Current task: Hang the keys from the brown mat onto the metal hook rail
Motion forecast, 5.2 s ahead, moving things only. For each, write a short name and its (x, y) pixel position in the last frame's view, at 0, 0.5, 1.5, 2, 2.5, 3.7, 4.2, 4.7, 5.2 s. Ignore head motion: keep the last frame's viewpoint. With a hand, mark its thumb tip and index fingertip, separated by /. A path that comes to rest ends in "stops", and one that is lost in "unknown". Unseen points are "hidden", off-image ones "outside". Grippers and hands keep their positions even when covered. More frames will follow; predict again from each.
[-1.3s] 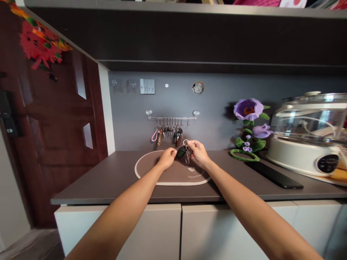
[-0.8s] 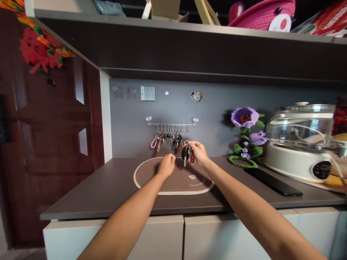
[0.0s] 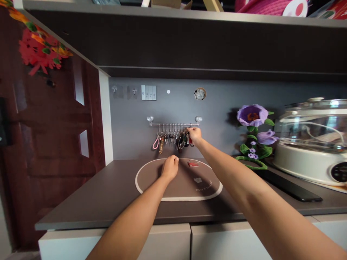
small key set with red tag: (193, 165) (193, 165) (193, 165) (191, 163) (187, 163) (190, 155) (196, 149) (196, 135) (194, 134)
left hand: (177, 158)/(179, 162) (176, 158)/(178, 161) (179, 160)/(180, 162) (179, 163)/(180, 162) stops
right hand: (187, 128)/(187, 130) (187, 131)/(187, 133) (191, 137)/(193, 136) (190, 160)/(190, 162) (186, 162)/(189, 162) (191, 150)/(190, 152) (196, 142)/(196, 145) (196, 132)/(196, 132) (193, 133)/(193, 132)

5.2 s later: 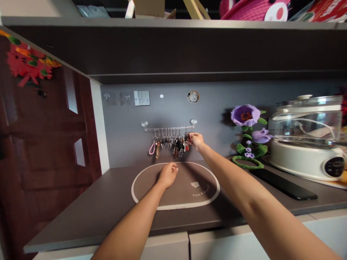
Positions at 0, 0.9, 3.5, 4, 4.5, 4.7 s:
key bunch with black fob and red-white charm: (184, 146) (184, 146) hidden hidden (179, 166) (188, 173)
keys with brown strap: (158, 149) (158, 149) hidden hidden (155, 170) (150, 180)
keys with pink loop: (152, 148) (152, 148) hidden hidden (160, 168) (156, 170)
dark keys with brown fob: (173, 146) (173, 146) (172, 139) (173, 131) (165, 170) (165, 177)
left hand: (177, 169)/(177, 167) (178, 167)/(165, 146) (162, 129)/(165, 132) (164, 122)/(166, 124) (159, 156)/(158, 160) (156, 168)/(156, 165)
right hand: (188, 135)/(189, 135) (186, 155)/(193, 140) unknown

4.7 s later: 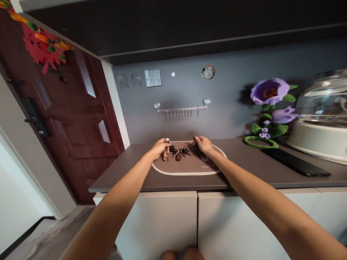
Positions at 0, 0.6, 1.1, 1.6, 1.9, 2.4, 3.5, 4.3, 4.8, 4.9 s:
keys with brown strap: (165, 155) (161, 158) (161, 158) (161, 158) (161, 158) (161, 158) (161, 158) (162, 151) (160, 145) (160, 143)
keys with pink loop: (169, 147) (154, 155) stops
left hand: (170, 145)/(170, 143) (168, 144)/(168, 141) (159, 138)/(159, 155) (159, 139)/(158, 156) (166, 133)/(165, 140) (165, 137)/(165, 139) (164, 143)/(162, 144) (161, 134)/(160, 135) (158, 130)/(157, 131) (157, 129)/(156, 131)
right hand: (195, 137)/(194, 141) (192, 145)/(188, 145) (195, 136)/(197, 154) (196, 136)/(198, 154) (183, 131)/(183, 144) (171, 134)/(171, 134) (169, 143)/(168, 144) (168, 144)/(167, 145) (166, 143)/(164, 142) (165, 141)/(164, 140)

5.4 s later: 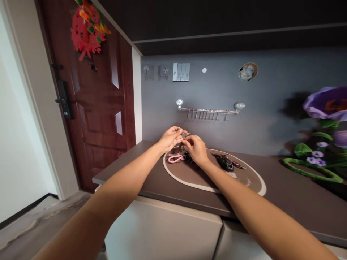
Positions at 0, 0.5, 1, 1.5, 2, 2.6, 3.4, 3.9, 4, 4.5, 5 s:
keys with brown strap: (183, 141) (183, 142) (187, 140) (190, 139) (187, 126) (186, 128) (188, 130) stops
left hand: (182, 129)/(180, 130) (179, 128)/(178, 129) (181, 135)/(180, 138) (179, 136)/(178, 141) (177, 137)/(177, 141) (177, 137)/(177, 141) (177, 138)/(177, 141) (180, 144)/(182, 145) (180, 146)/(183, 146) (184, 150)/(189, 149) (182, 150)/(184, 151)
right hand: (184, 140)/(184, 141) (188, 139)/(186, 139) (192, 134)/(191, 136) (195, 127)/(195, 130) (190, 116)/(190, 118) (188, 119)/(188, 119) (190, 127)/(188, 129) (188, 138)/(188, 137) (190, 140)/(190, 138) (194, 146)/(193, 143) (194, 149)/(191, 146)

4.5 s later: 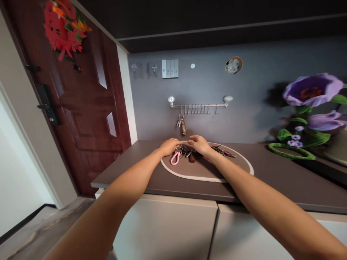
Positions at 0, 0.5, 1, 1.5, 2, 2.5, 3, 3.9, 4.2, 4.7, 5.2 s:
small silver key set: hidden (182, 152) (177, 147) (180, 142) (182, 140) (182, 141) (185, 138) (185, 118) (184, 118) (184, 121) (185, 121)
left hand: (179, 145)/(184, 144) (178, 145)/(180, 146) (177, 141)/(178, 143) (181, 135)/(180, 135) (182, 134)/(180, 134) (184, 135)/(182, 135) (179, 133)/(180, 134) (178, 138)/(179, 142) stops
right hand: (188, 141)/(188, 138) (188, 143)/(186, 141) (187, 144)/(184, 143) (186, 141)/(183, 134) (184, 137)/(182, 136) (185, 136)/(183, 137) (188, 134)/(187, 136) (188, 112)/(187, 113) (187, 114)/(187, 114) (187, 118)/(187, 117) (186, 120)/(186, 119)

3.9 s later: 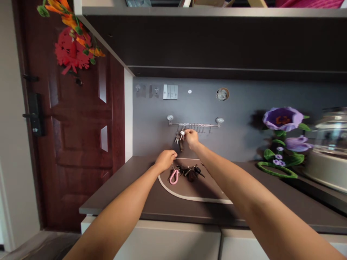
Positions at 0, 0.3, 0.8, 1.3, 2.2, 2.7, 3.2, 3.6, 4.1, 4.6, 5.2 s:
keys with pink loop: (174, 176) (174, 176) (174, 176) (174, 176) (174, 176) (174, 176) (173, 174) (177, 171) (176, 168) (179, 168) (181, 166)
left hand: (175, 155)/(176, 159) (176, 155)/(176, 159) (175, 154)/(176, 159) (175, 154)/(176, 159) (179, 160)/(179, 161) (179, 168)/(174, 170) (175, 164)/(173, 167) (174, 156)/(173, 158) (174, 151)/(173, 154) (176, 152)/(175, 154) (178, 154)/(177, 158)
right hand: (185, 130)/(184, 131) (184, 131)/(184, 132) (184, 135)/(184, 135) (183, 137)/(183, 136) (184, 154)/(182, 151) (183, 162)/(181, 160) (182, 164)/(179, 162) (183, 161)/(179, 156) (180, 158)/(179, 156) (181, 157)/(180, 158) (184, 153)/(182, 155)

